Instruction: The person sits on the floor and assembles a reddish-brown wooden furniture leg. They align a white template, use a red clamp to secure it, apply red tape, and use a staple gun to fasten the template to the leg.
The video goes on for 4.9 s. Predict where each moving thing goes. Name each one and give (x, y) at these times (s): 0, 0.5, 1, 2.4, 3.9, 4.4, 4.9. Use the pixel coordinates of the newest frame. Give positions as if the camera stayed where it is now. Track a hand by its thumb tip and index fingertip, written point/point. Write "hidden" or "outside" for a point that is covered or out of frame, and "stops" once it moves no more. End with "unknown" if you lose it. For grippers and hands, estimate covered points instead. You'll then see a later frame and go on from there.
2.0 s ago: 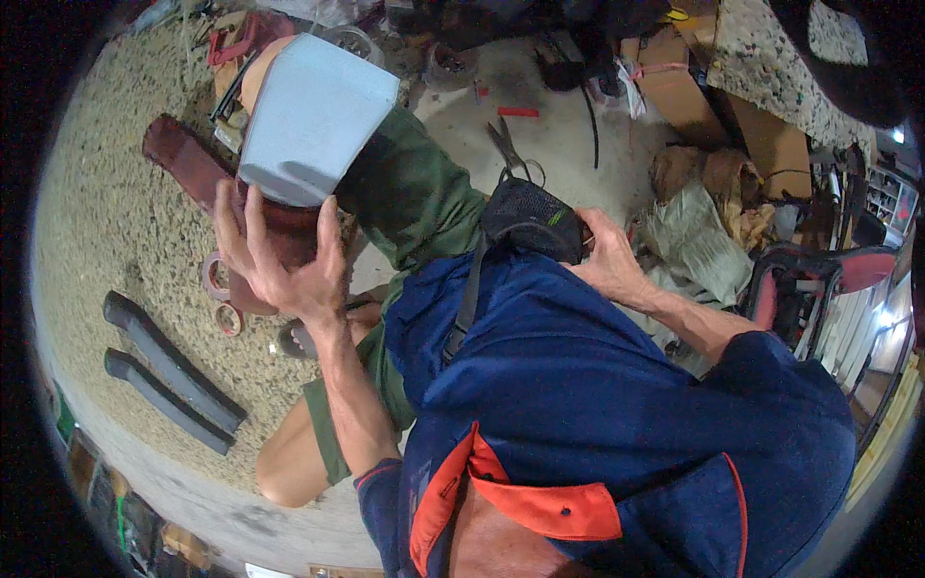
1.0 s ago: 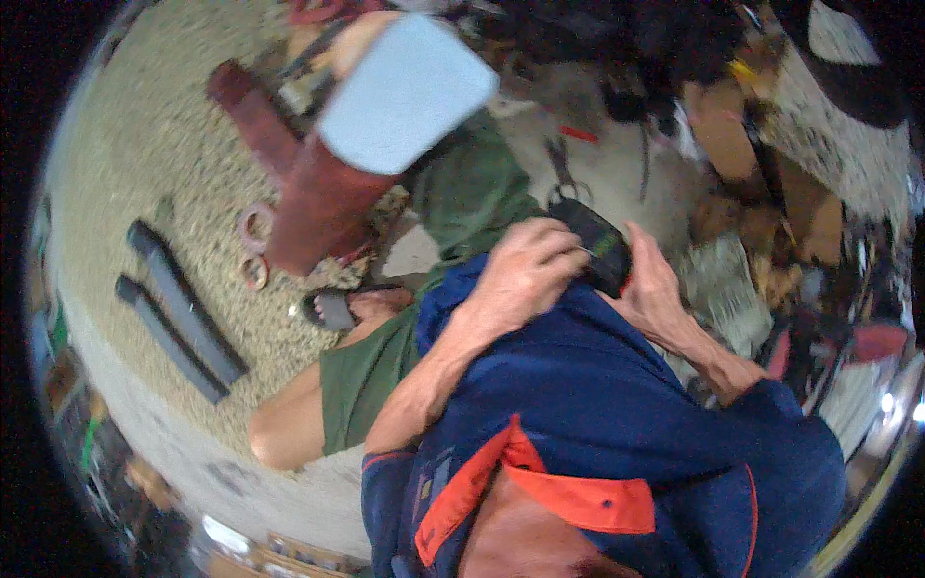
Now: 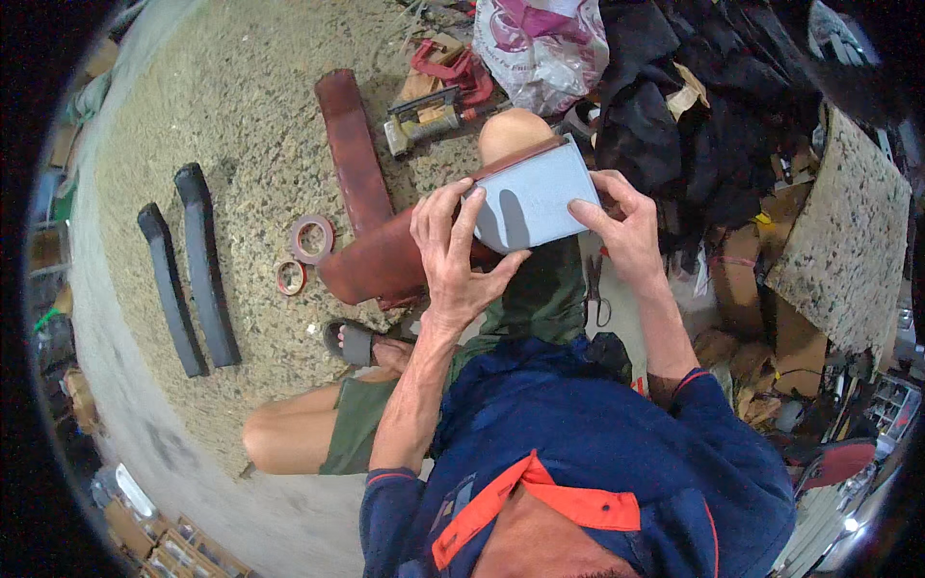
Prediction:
left hand: (519, 252)/(482, 190) (526, 252)/(482, 187) (522, 254)/(491, 196) (519, 253)/(483, 182) (520, 264)/(478, 182) (508, 265)/(473, 196) (501, 263)/(467, 199)
right hand: (570, 208)/(576, 180) (573, 208)/(580, 178) (573, 218)/(582, 182) (572, 220)/(585, 187) (598, 187)/(590, 189) (579, 203)/(584, 182) (571, 207)/(581, 184)

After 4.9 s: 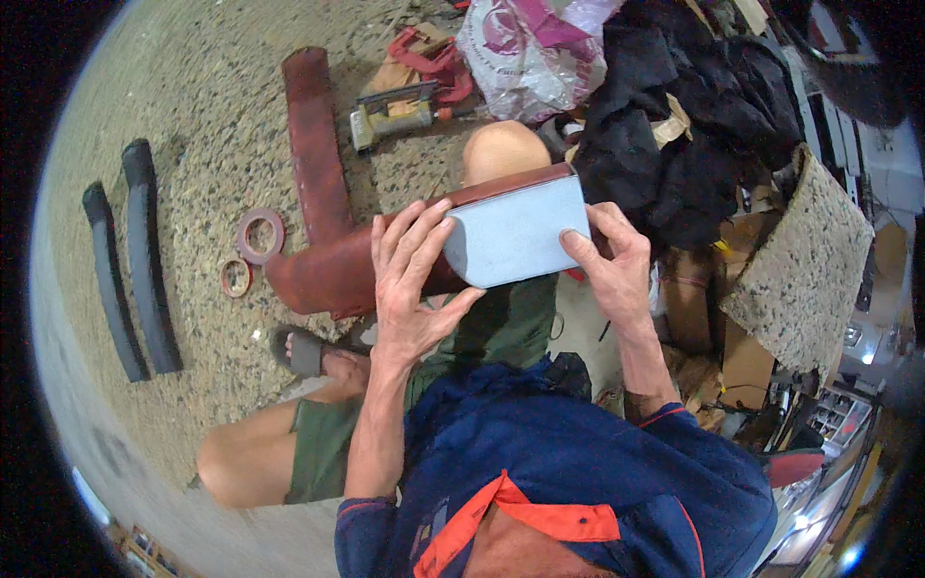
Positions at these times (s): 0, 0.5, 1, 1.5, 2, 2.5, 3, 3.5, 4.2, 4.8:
curved reddish-brown furniture leg: (379, 260) (375, 264) (385, 264) (410, 264) (382, 281) (212, 479) (198, 485) (194, 482) (216, 438) (217, 443)
bluish-white template: (517, 231) (518, 232) (520, 232) (541, 220) (497, 185) hidden hidden hidden (103, 405) (107, 414)
left hand: (480, 288)/(455, 219) (474, 288)/(457, 218) (516, 291)/(482, 191) (557, 257)/(563, 159) (403, 264)/(361, 188) unknown
right hand: (562, 237)/(571, 211) (560, 238)/(571, 209) (544, 246)/(567, 214) (557, 237)/(558, 210) (559, 184)/(572, 143) unknown

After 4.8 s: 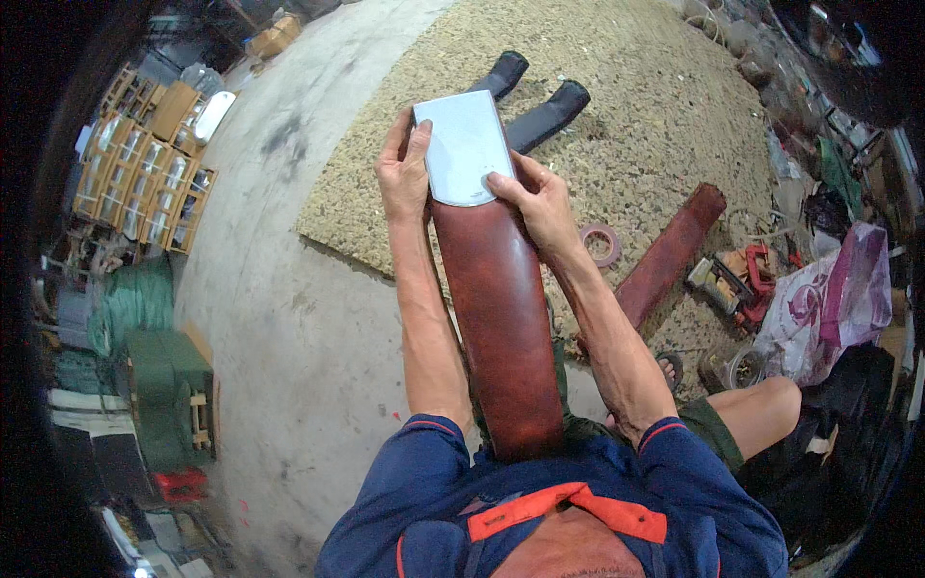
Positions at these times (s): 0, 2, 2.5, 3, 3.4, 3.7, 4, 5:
curved reddish-brown furniture leg: (493, 277) (607, 393) (664, 498) (539, 343) (493, 306) (498, 295) (472, 305) (418, 299)
bluish-white template: (464, 147) (670, 203) (769, 314) (523, 149) (466, 138) (472, 134) (448, 131) (376, 154)
left hand: (428, 124)/(412, 109) (650, 273)/(594, 155) (707, 385)/(658, 273) (472, 185)/(424, 87) (427, 181)/(378, 76) (438, 173)/(389, 76) (410, 151)/(391, 102) (371, 176)/(385, 185)
right hand: (491, 181)/(497, 152) (696, 83)/(659, 41) (827, 215)/(850, 146) (554, 87)/(571, 20) (484, 92)/(512, 39) (492, 89)/(511, 45) (484, 207)/(510, 150) (644, 231)/(646, 227)

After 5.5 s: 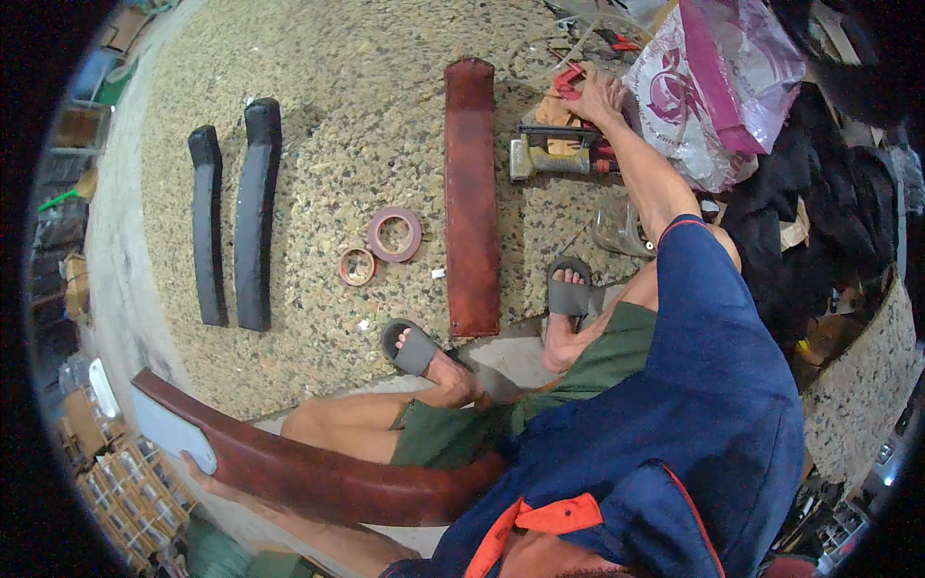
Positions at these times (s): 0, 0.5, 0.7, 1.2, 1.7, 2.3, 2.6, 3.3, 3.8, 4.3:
curved reddish-brown furniture leg: (303, 478) (302, 477) (303, 475) (312, 430) (308, 479) (304, 481) (296, 486) (300, 482) (296, 508) (308, 558)
bluish-white template: (171, 429) (171, 430) (171, 425) (183, 357) (179, 384) (213, 408) (214, 422) (218, 442) (211, 459) (218, 493)
red C-clamp: (571, 81) (578, 76) (590, 76) (587, 195) (145, 499) (174, 501) (175, 515) (199, 456) (260, 455) (297, 558)
small wooden block: (561, 101) (563, 93) (559, 106) (540, 170) (162, 442) (168, 445) (164, 437) (179, 438) (177, 471) (180, 501)
left hand: (183, 450)/(193, 423) (182, 450)/(193, 420) (180, 447)/(194, 418) (189, 393)/(174, 375) (186, 389)/(154, 371) (185, 412)/(161, 390) (193, 422)/(162, 404) (200, 448)/(171, 442) (201, 448)/(172, 464) (251, 454)/(220, 419)
right hand: (563, 99)/(590, 66) (571, 96)/(595, 64) (582, 95)/(605, 72) (586, 127)/(557, 119) (219, 384)/(172, 301) (214, 378)/(172, 378) (197, 395)/(170, 389) (248, 324)/(248, 304) (322, 354)/(312, 339) (355, 429)/(344, 409)

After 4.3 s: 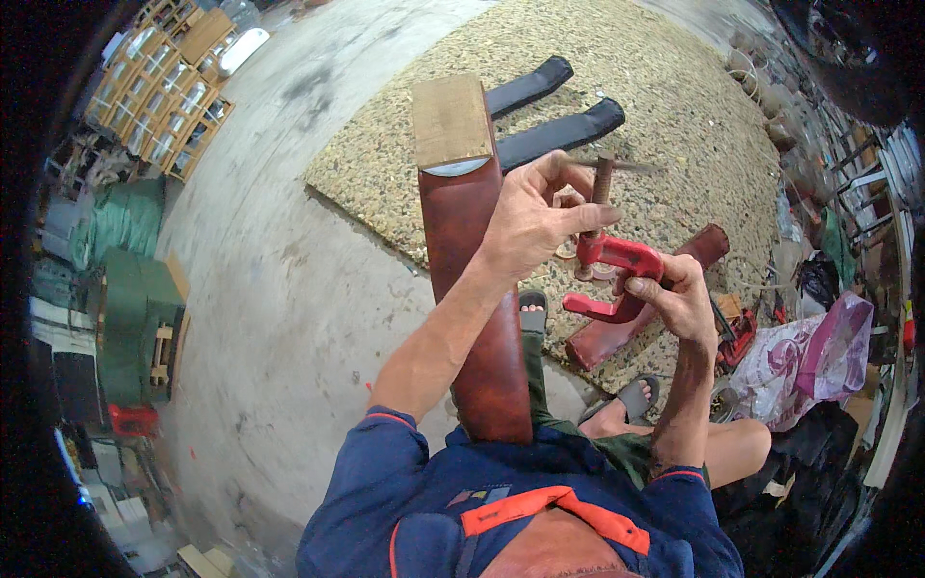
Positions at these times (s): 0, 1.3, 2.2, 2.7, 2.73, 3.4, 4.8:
red C-clamp: (622, 260) (560, 136) (326, 140) (366, 132) (368, 131) (391, 127) (422, 116)
left hand: (604, 208)/(604, 177) (551, 143)/(502, 116) (311, 138)/(313, 126) (346, 132)/(350, 123) (348, 131)/(353, 124) (368, 122)/(374, 119) (447, 170)/(419, 76)
right hand: (625, 282)/(619, 270) (552, 191)/(560, 167) (366, 32)/(384, 6) (361, 72)/(376, 45) (360, 70)/(373, 43) (387, 53)/(367, 35) (441, 46)/(433, 48)

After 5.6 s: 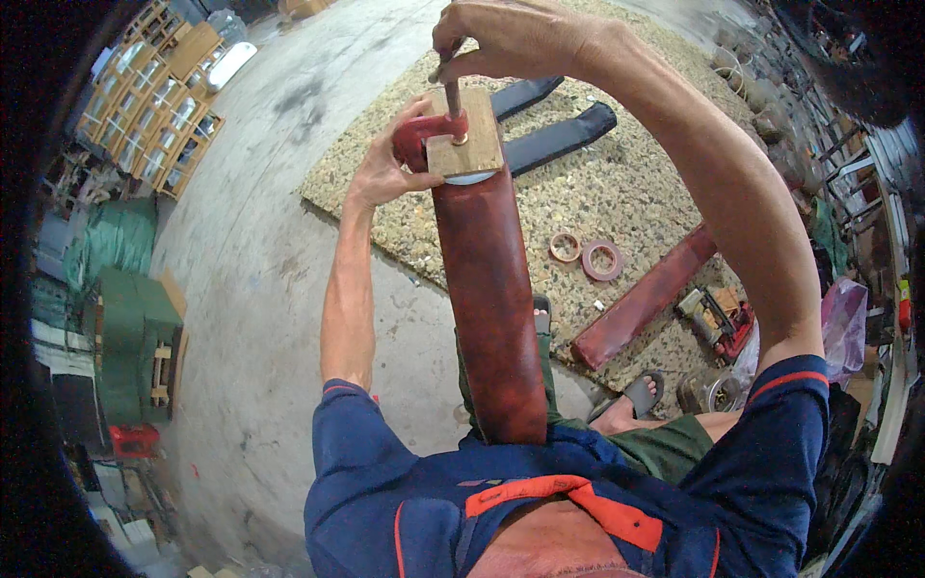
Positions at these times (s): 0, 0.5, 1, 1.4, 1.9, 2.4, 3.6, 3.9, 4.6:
bluish-white template: (470, 178) (471, 177) (465, 178) (470, 177) (486, 176) stops
red C-clamp: (426, 130) (427, 134) (419, 140) (422, 126) (433, 129) (438, 126) (444, 135) (441, 127) (444, 125)
small wooden block: (465, 134) (462, 136) (461, 147) (465, 145) (473, 138) (476, 133) (485, 138) stops
left hand: (444, 183)/(431, 100) (446, 180)/(435, 99) (435, 151)/(441, 131) (444, 144)/(448, 117) (468, 179)/(413, 103) (464, 180)/(432, 113) (438, 178)/(442, 107) (432, 145)/(446, 122) (454, 184)/(441, 108)
right hand: (454, 70)/(453, 50) (445, 85)/(424, 64) (448, 104)/(444, 82) (443, 83)/(435, 74) (458, 72)/(457, 59) (458, 88)/(462, 66) (476, 79)/(472, 78) (478, 80)/(477, 72) (462, 74)/(461, 72)

